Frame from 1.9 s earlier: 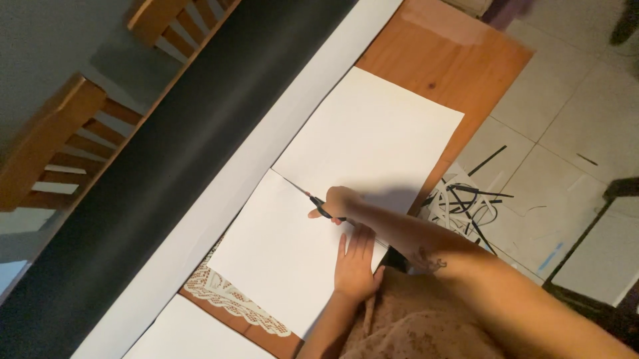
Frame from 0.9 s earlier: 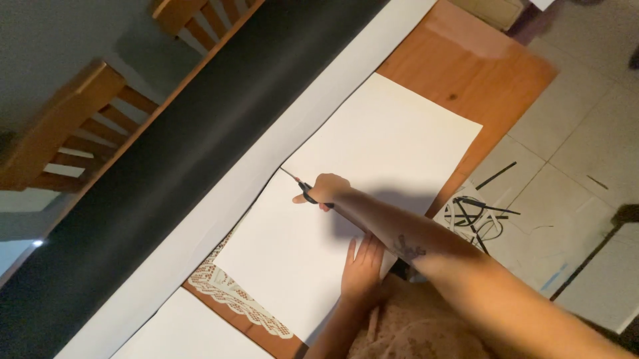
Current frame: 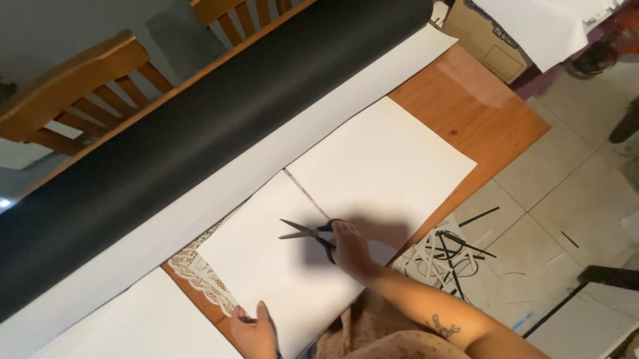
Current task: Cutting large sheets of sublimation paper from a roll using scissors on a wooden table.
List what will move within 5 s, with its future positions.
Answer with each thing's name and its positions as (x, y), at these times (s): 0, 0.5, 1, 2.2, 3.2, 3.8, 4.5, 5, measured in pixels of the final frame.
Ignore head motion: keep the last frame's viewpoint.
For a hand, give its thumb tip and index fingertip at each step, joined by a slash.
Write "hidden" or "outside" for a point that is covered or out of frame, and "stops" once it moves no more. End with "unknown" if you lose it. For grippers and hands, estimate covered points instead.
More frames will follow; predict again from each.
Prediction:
black-handled scissors: (313, 233) (306, 244) (343, 246) (379, 185) (393, 174) (384, 168) (380, 168) (452, 218)
white paper template stack: (280, 261) (262, 279) (279, 271) (343, 215) (339, 214) (337, 212) (339, 212) (333, 207)
left hand: (259, 304)/(236, 309) (239, 311)/(220, 321) (265, 315)/(253, 306) (308, 250)/(300, 252) (282, 246)/(285, 237) (272, 257)/(287, 241) (284, 251)/(289, 241) (401, 257)/(377, 217)
right hand: (327, 240)/(330, 228) (316, 247)/(318, 248) (328, 256)/(344, 248) (381, 198)/(386, 188) (386, 187)/(396, 181) (391, 180)/(391, 174) (387, 179)/(387, 174) (456, 235)/(459, 228)

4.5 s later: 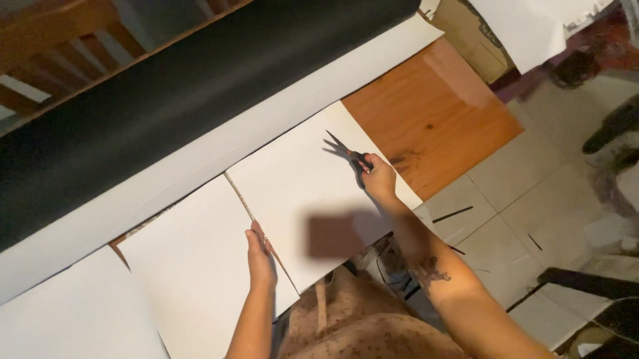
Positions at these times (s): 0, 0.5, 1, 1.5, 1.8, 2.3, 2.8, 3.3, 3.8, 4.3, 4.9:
black-handled scissors: (353, 157) (419, 211) (432, 207) (413, 188) (414, 187) (433, 262) (425, 248) (431, 257) (406, 197) (370, 185) (440, 255)
left hand: (246, 232)/(255, 223) (364, 245)/(343, 204) (382, 244)/(379, 201) (384, 238)/(379, 201) (387, 237)/(380, 200) (388, 235)/(379, 200) (389, 237)/(375, 198) (389, 235)/(374, 198) (282, 234)/(268, 228) (252, 257)/(265, 247) (392, 245)/(372, 200)
right hand: (360, 167)/(360, 163) (420, 227)/(425, 221) (423, 212)/(431, 211) (411, 204)/(413, 203) (412, 203)/(414, 200) (424, 276)/(442, 284) (416, 262)/(431, 271) (423, 274)/(439, 284) (398, 211)/(406, 198) (375, 196)/(377, 188) (436, 266)/(451, 268)

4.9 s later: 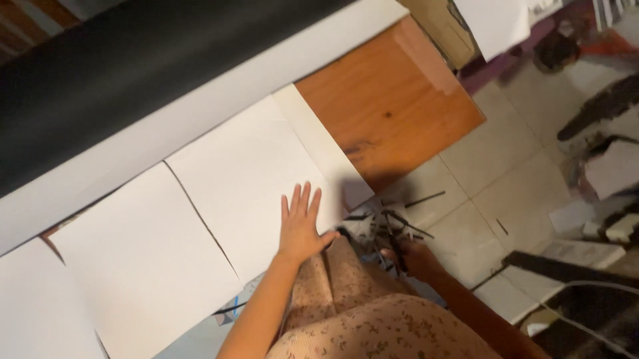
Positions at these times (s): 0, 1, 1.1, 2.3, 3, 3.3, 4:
black-handled scissors: (393, 244) (366, 233) (365, 232) (361, 219) (354, 205) (348, 198) (339, 185)
left hand: (338, 236)/(319, 190) (340, 219)/(325, 185) (339, 217)/(323, 185) (334, 216)/(318, 185) (332, 215)/(316, 184) stops
right hand: (388, 255)/(403, 257) (358, 250)/(372, 258) (358, 250)/(372, 257) (356, 236)/(366, 246) (348, 220)/(357, 229) (351, 212)/(351, 222) (343, 201)/(347, 215)

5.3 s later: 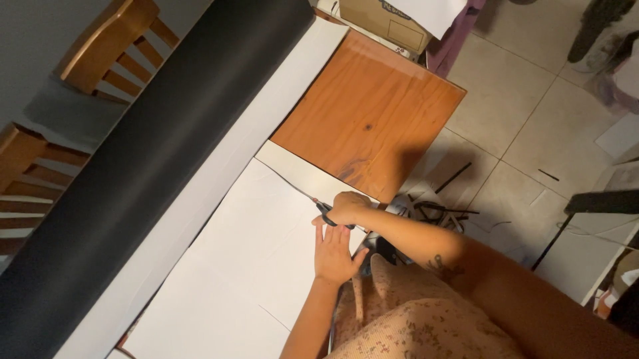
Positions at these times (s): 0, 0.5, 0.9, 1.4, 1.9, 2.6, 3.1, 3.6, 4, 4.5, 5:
black-handled scissors: (321, 206) (314, 201) (306, 195) (295, 187) (281, 176) (271, 170) (278, 171) (324, 174) (353, 152) (367, 159) (329, 192)
white paper template stack: (274, 241) (274, 241) (274, 241) (274, 241) (274, 241) (274, 241) (274, 241) (274, 241) (274, 241) (274, 241) (294, 238)
narrow white paper strip: (315, 182) (315, 182) (315, 182) (315, 182) (315, 182) (315, 182) (315, 182) (310, 179) (333, 163) (367, 131) (367, 131)
left hand: (368, 251)/(349, 223) (363, 251)/(347, 221) (363, 248)/(347, 215) (361, 245)/(345, 214) (361, 247)/(346, 215) (359, 248)/(345, 217) (359, 248)/(346, 213) (359, 249)/(344, 217) (363, 244)/(346, 213) (305, 256)/(280, 250) (275, 273)/(254, 283)
right hand: (323, 221)/(341, 217) (316, 215)/(331, 211) (309, 211)/(319, 212) (288, 203)/(311, 209) (271, 191)/(298, 197) (264, 185)/(286, 190) (283, 187)/(294, 188) (336, 185)/(338, 182) (362, 164)/(358, 161) (365, 181)/(376, 168) (334, 209)/(339, 199)

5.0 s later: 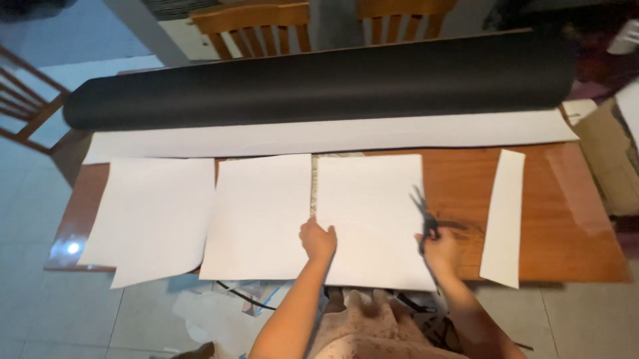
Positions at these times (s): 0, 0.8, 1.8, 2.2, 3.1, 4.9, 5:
black-handled scissors: (428, 221) (364, 225) (321, 213) (320, 224) (208, 211) (213, 225) (227, 229)
white paper template stack: (371, 221) (292, 211) (264, 220) (262, 219) (156, 221) (164, 211) (180, 211)
left hand: (332, 228)/(313, 218) (240, 226)/(234, 217) (237, 221)/(228, 211) (223, 232)/(222, 214) (131, 216)/(123, 214) unknown
right hand: (420, 236)/(429, 234) (349, 225)/(362, 222) (306, 222)/(322, 228) (303, 228)/(316, 232) (196, 218)/(218, 210) (195, 228)/(210, 225) (210, 230)/(224, 232)

